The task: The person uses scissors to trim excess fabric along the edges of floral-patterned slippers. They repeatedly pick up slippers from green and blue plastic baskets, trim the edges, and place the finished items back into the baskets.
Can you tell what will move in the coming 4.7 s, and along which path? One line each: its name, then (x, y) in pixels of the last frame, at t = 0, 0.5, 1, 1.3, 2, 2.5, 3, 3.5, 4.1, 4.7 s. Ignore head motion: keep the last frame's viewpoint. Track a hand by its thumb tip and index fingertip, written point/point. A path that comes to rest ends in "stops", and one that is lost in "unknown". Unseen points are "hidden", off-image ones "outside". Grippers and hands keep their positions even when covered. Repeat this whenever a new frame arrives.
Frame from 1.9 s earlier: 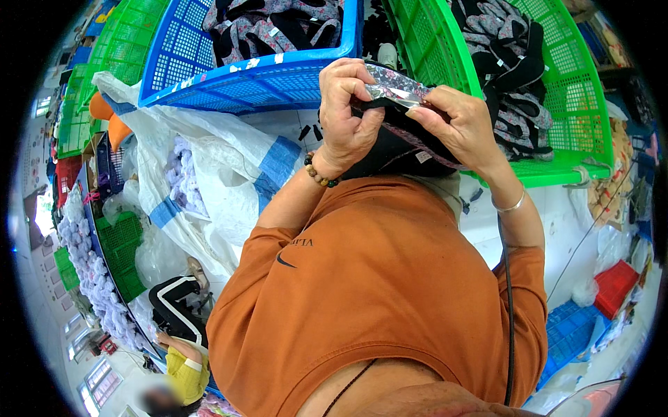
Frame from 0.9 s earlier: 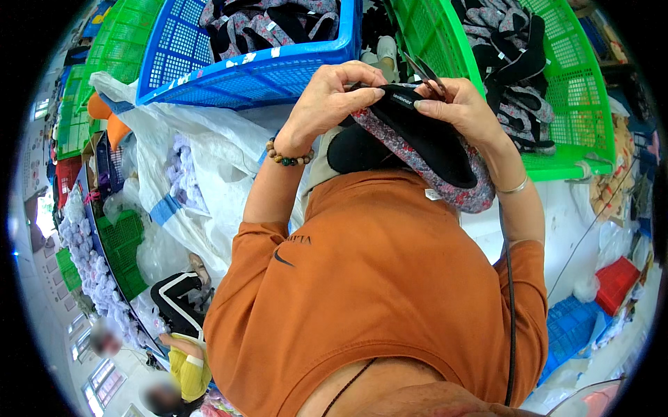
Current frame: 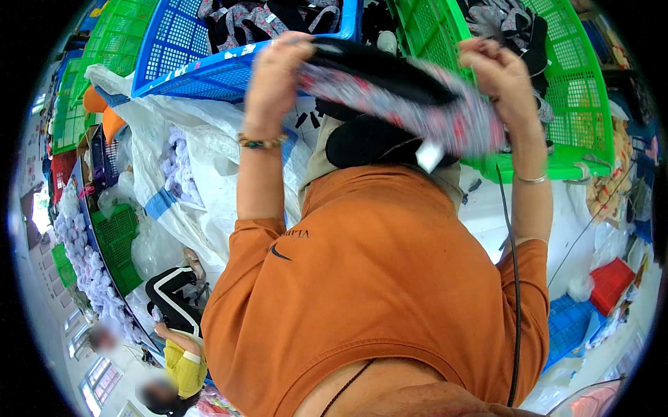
metal scissors: (495, 40) (492, 49) (498, 56) (488, 65) (457, 67) (461, 67) (453, 80) (457, 79) (455, 85) (450, 83)
floral slipper with black sole: (376, 138) (376, 138) (454, 105) (478, 77) (456, 86) (460, 88) (457, 87) (461, 84) (462, 92) (461, 91)
left hand: (300, 47)/(307, 42) (370, 89)/(368, 81) (418, 131)/(422, 104) (408, 96)/(432, 75) (421, 85)/(414, 67) (422, 88)/(425, 74) (423, 83)/(425, 73) (425, 79)/(427, 75) (429, 88)/(431, 82) (429, 89)/(432, 82)
right hand: (473, 60)/(464, 48) (479, 56)/(472, 50) (480, 67)/(475, 62) (478, 84)/(461, 63) (436, 89)/(447, 88) (451, 77)/(446, 79) (448, 87)/(459, 80) (452, 88)/(469, 79) (448, 89)/(466, 84) (448, 89)/(461, 85)

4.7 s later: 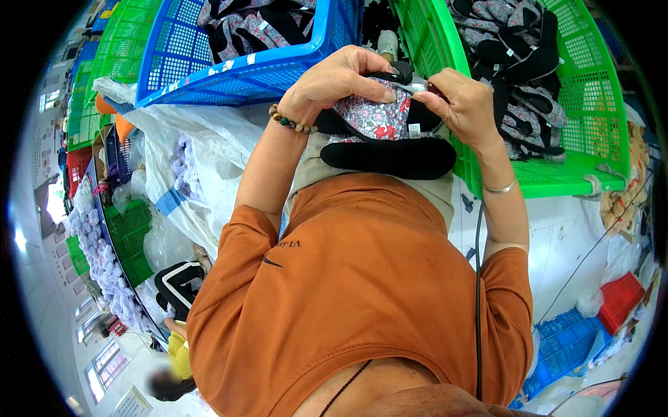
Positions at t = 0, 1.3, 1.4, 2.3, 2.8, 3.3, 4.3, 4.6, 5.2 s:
metal scissors: (420, 89) (433, 79) (435, 78) (416, 86) (425, 76) (423, 85) (425, 93) (422, 96) (420, 81)
floral slipper with black sole: (374, 111) (383, 116) (386, 116) (387, 104) (393, 107) (369, 110) (366, 110) (373, 107) (374, 104)
left hand: (391, 99)/(396, 90) (397, 111)/(404, 97) (398, 111)/(405, 96) (382, 109)/(393, 91) (394, 101)/(393, 80) (375, 85)/(378, 85) (372, 83)/(381, 83) (374, 96)/(385, 83) (375, 80)/(382, 86)
right hand: (414, 97)/(434, 90) (415, 83)/(421, 86) (418, 82)/(423, 85) (416, 100)/(422, 92) (422, 82)/(431, 81) (413, 98)/(436, 89) (417, 106)/(436, 95) (419, 107)/(432, 99) (406, 106)/(416, 102)

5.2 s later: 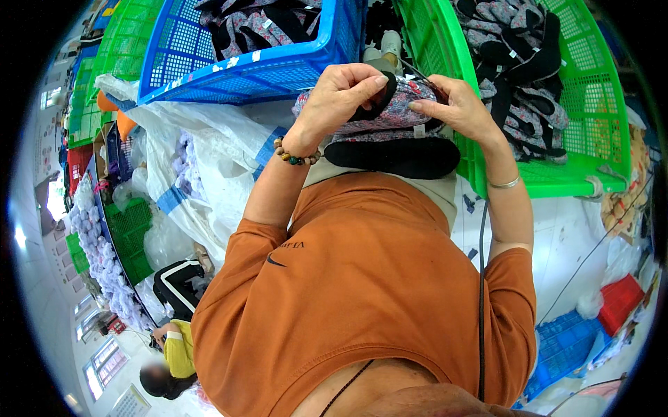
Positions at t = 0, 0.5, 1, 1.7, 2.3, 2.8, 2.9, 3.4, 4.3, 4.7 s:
metal scissors: (426, 80) (426, 79) (424, 77) (441, 79) (440, 59) (439, 64) (438, 65) (422, 87) (425, 96) (423, 89)
floral slipper with black sole: (380, 102) (379, 103) (382, 102) (381, 111) (373, 135) (369, 137) (368, 137) (369, 146) (369, 141) (371, 141)
left hand: (382, 78)/(388, 84) (371, 83)/(378, 64) (374, 93)/(388, 70) (396, 68)/(411, 56) (391, 92)/(399, 91) (390, 103)/(397, 96) (397, 107)/(399, 99) (405, 110)/(413, 100) (386, 94)/(391, 88) (390, 96)/(394, 87)
right hand: (412, 105)/(422, 102) (415, 100)/(421, 99) (413, 92)/(419, 88) (424, 85)/(435, 60) (420, 84)/(418, 75) (411, 87)/(418, 80) (410, 91)/(420, 82) (412, 102)/(414, 89) (417, 103)/(440, 98) (414, 97)/(439, 97)

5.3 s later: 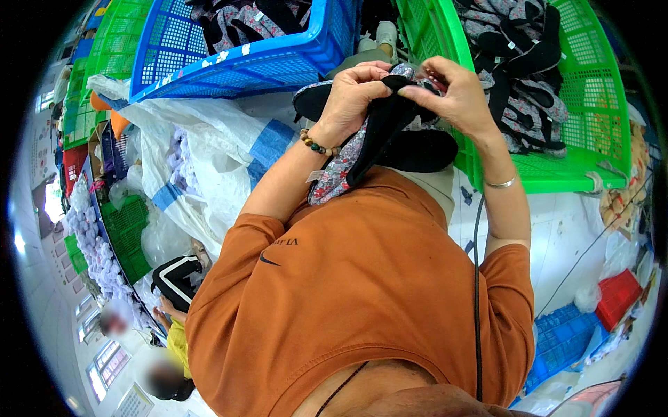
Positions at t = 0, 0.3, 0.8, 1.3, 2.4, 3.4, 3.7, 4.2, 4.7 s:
metal scissors: (430, 79) (450, 62) (440, 72) (457, 52) (438, 75) (411, 91) (412, 93) (420, 88) (416, 100)
floral slipper with black sole: (369, 136) (373, 141) (399, 164) (365, 118) (342, 99) (359, 77) (366, 81) stops
left hand: (389, 92)/(391, 83) (396, 98)/(401, 87) (415, 147)/(421, 131) (374, 92)/(402, 95) (388, 93)/(401, 80) (383, 62)/(407, 62) (393, 59)/(421, 63) (408, 75)/(426, 74) (409, 96)/(412, 78)
right hand: (412, 75)/(426, 82) (425, 65)/(433, 69) (420, 71)/(433, 76) (436, 61)/(435, 52) (419, 83)/(419, 71) (402, 109)/(422, 85) (402, 110)/(421, 87) (406, 106)/(427, 89) (404, 113)/(423, 96)

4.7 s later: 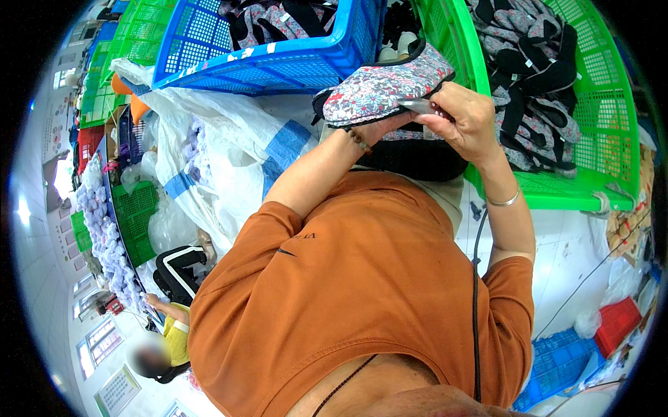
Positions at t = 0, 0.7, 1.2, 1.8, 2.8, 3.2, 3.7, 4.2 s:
metal scissors: (428, 107) hidden hidden (451, 71) (434, 87) (434, 89) (437, 93) (437, 96)
floral slipper with black sole: (386, 88) (247, 5) (227, 34) stops
floral slipper with black sole: (387, 106) (387, 106) (392, 103) (402, 66) (403, 96) (397, 107) (399, 112) (399, 116)
left hand: (423, 106)/(428, 88) (245, 11)/outside (387, 111)/(385, 85) (372, 95)/(369, 66) (391, 81)/(398, 82) (396, 90)/(402, 93) (401, 94)/(408, 99) (403, 97)/(408, 102)
right hand: (416, 119)/(435, 104) (473, 62)/(463, 73) (462, 58)/(463, 72) (423, 95)/(428, 78) (432, 96)/(448, 89) (430, 99)/(446, 91) (430, 104)/(454, 94) (428, 108)/(453, 99)

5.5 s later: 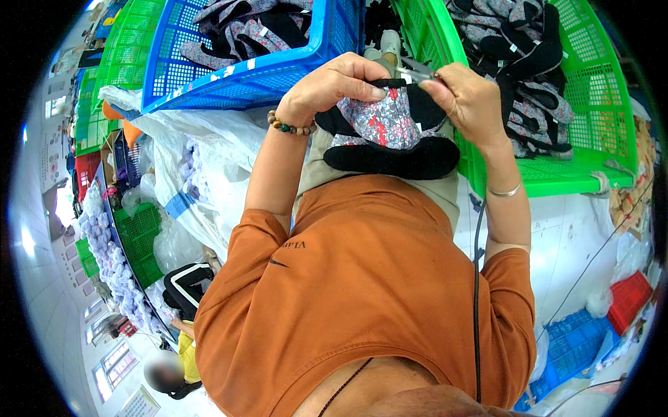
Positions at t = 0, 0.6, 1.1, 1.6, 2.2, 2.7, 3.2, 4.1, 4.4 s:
metal scissors: (423, 74) (425, 102) (429, 72) (429, 68) (404, 78) (435, 67) (437, 57) (419, 71) (434, 66)
floral slipper with black sole: (382, 115) (377, 117) (392, 109) (385, 108) (371, 112) (382, 113) (380, 110) (360, 138) (362, 138)
left hand: (384, 98)/(395, 96) (382, 101)/(394, 88) (382, 97)/(387, 84) (395, 98)/(379, 90) (376, 101)/(373, 83) (363, 97)/(376, 77) (373, 86)/(387, 54) (379, 87)/(390, 82) (386, 89)/(392, 89)
right hand: (420, 85)/(443, 85) (418, 111)/(441, 100) (419, 84)/(438, 87) (410, 92)/(410, 73) (399, 98)/(399, 88) (404, 76)/(430, 60) (411, 87)/(411, 60) (399, 96)/(406, 100) (408, 83)/(410, 89)

